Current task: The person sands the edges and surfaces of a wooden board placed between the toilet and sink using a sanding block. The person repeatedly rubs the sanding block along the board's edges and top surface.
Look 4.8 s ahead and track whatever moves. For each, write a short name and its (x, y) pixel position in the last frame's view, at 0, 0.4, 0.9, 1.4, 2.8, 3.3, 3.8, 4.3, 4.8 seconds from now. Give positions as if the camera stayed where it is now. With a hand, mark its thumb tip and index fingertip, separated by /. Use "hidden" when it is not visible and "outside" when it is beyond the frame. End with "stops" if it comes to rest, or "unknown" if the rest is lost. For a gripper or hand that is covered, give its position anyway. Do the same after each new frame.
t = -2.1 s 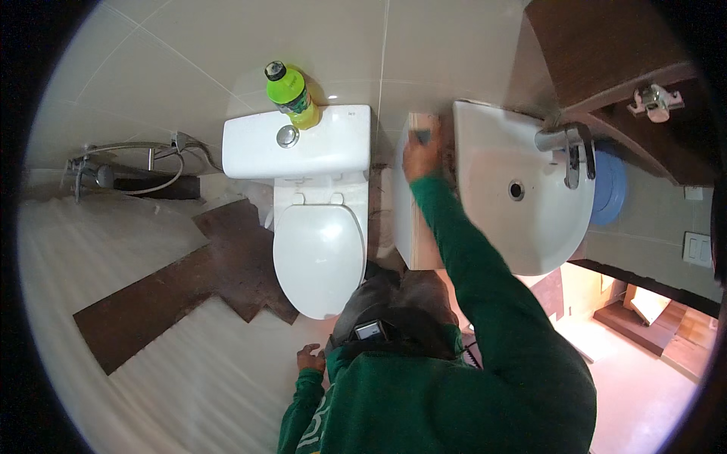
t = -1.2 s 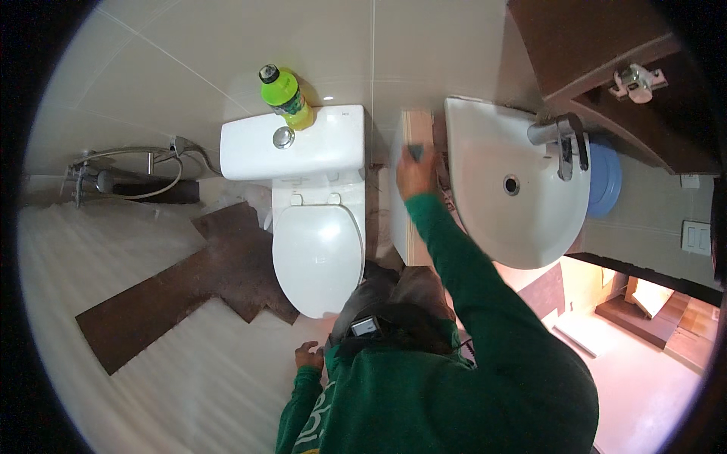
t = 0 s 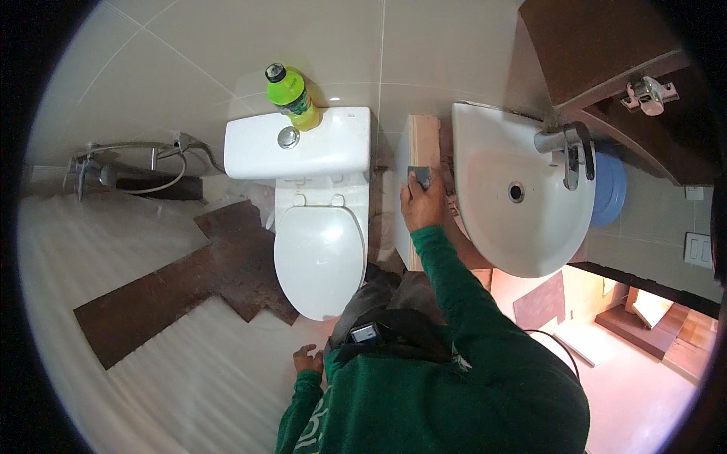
small gray sanding block: (419, 177) (419, 178) (416, 146) (421, 127) (423, 122) (417, 129) (424, 139) (418, 151) (414, 145)
left hand: (320, 354)/(315, 347) (318, 356)/(312, 349) (315, 362)/(308, 355) (317, 353)/(308, 345) (319, 357)/(310, 349) (314, 356)/(306, 347) (319, 352)/(312, 345) (312, 351)/(302, 343) (309, 357)/(300, 349)
right hand: (411, 181)/(415, 173) (409, 183)/(413, 173) (406, 151)/(410, 141) (412, 139)/(417, 130) (410, 132)/(417, 123) (409, 140)/(415, 128) (412, 150)/(420, 138) (406, 158)/(414, 148) (405, 155)/(412, 145)

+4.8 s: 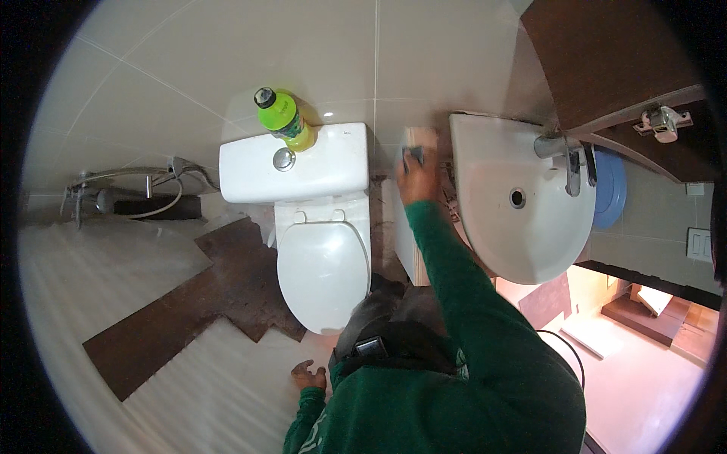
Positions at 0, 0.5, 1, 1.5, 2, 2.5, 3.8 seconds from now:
small gray sanding block: (412, 155) (420, 185) (417, 220) (417, 197) (418, 145) (413, 142) (414, 199)
left hand: (319, 371)/(309, 363) (324, 363)/(315, 356) (316, 361)/(307, 353) (313, 368)/(304, 358) (319, 363)/(310, 355) (314, 363)/(305, 357) (399, 201)/(397, 188)
right hand: (404, 167)/(410, 156) (407, 194)/(415, 182) (406, 225)/(413, 214) (406, 206)/(413, 195) (408, 153)/(414, 145) (402, 155)/(409, 145) (445, 228)/(438, 213)

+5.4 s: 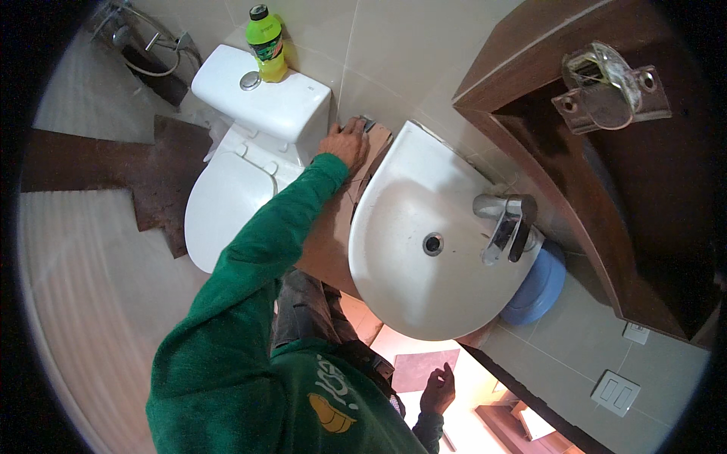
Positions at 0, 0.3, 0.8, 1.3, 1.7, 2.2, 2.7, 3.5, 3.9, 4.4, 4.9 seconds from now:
small gray sanding block: (363, 124) (354, 128) (349, 130) (350, 122) (355, 121) (353, 121) stops
left hand: (364, 139)/(360, 122) (358, 135)/(353, 124) (347, 131)/(348, 123) (358, 136)/(356, 123) stops
right hand: (436, 375)/(446, 366) (430, 379)/(439, 372) (429, 373)/(439, 365) (423, 377)/(436, 368) (425, 376)/(437, 367) (426, 377)/(437, 369) (408, 401)/(418, 397) (406, 405)/(416, 401) (409, 404)/(419, 399) stops

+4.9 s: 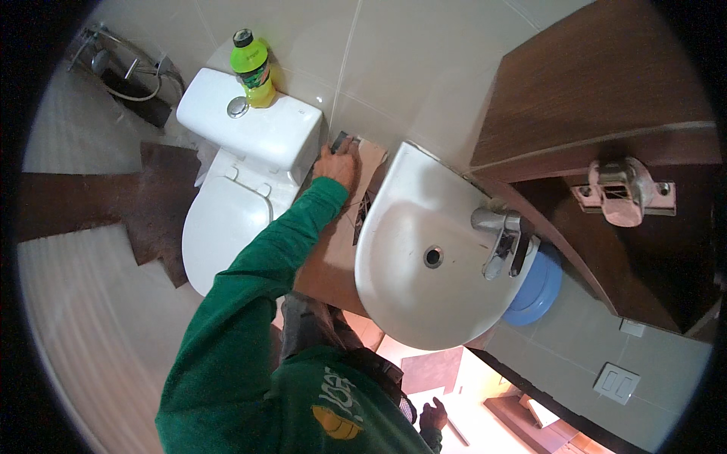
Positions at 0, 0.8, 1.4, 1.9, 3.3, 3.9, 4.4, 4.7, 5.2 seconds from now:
small gray sanding block: (342, 142) (338, 148) (343, 139) (346, 160) (356, 154) (363, 148) (363, 151) stops
left hand: (352, 158)/(353, 143) (347, 166)/(347, 153) (356, 154)/(356, 141) (356, 176)/(356, 156) (365, 167)/(360, 151) (370, 160)/(364, 146) stops

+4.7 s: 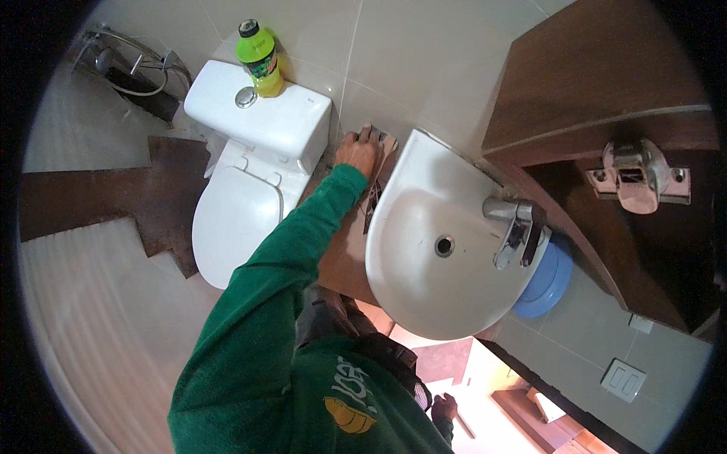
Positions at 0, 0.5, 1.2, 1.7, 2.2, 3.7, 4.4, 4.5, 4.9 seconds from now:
small gray sanding block: (370, 136) (366, 140) (365, 141) (371, 134) (372, 136) (368, 146) (352, 176) (339, 199) (359, 163)
left hand: (380, 147)/(373, 136) (379, 148)/(371, 138) (377, 150)/(370, 138) (382, 145)/(374, 135) (381, 147)/(372, 139) (375, 159)/(369, 146) (360, 189)/(355, 174) (355, 203)/(350, 188) (369, 178)/(363, 164)

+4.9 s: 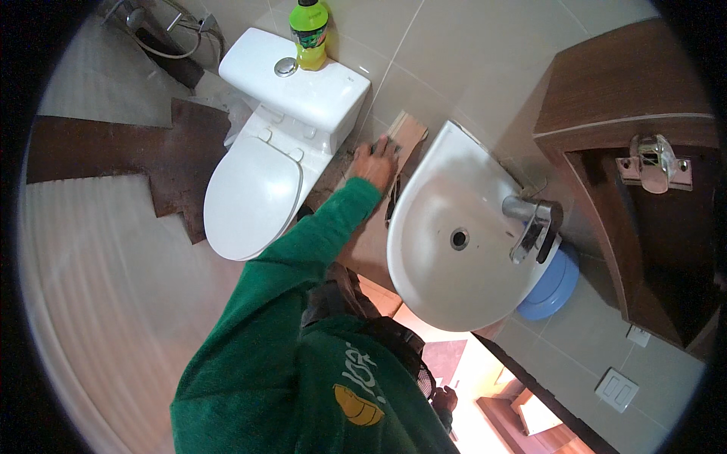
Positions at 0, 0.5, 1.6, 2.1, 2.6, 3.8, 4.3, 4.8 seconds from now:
small gray sanding block: (386, 148) (402, 119) (400, 128) (399, 124) (399, 127) (406, 126) (402, 119) (395, 134)
left hand: (394, 163)/(390, 148) (411, 130)/(405, 121) (408, 135)/(402, 123) (410, 137)/(403, 123) (410, 135)/(400, 124) (411, 130)/(399, 125) (411, 129)/(401, 123) (402, 143)/(394, 135)

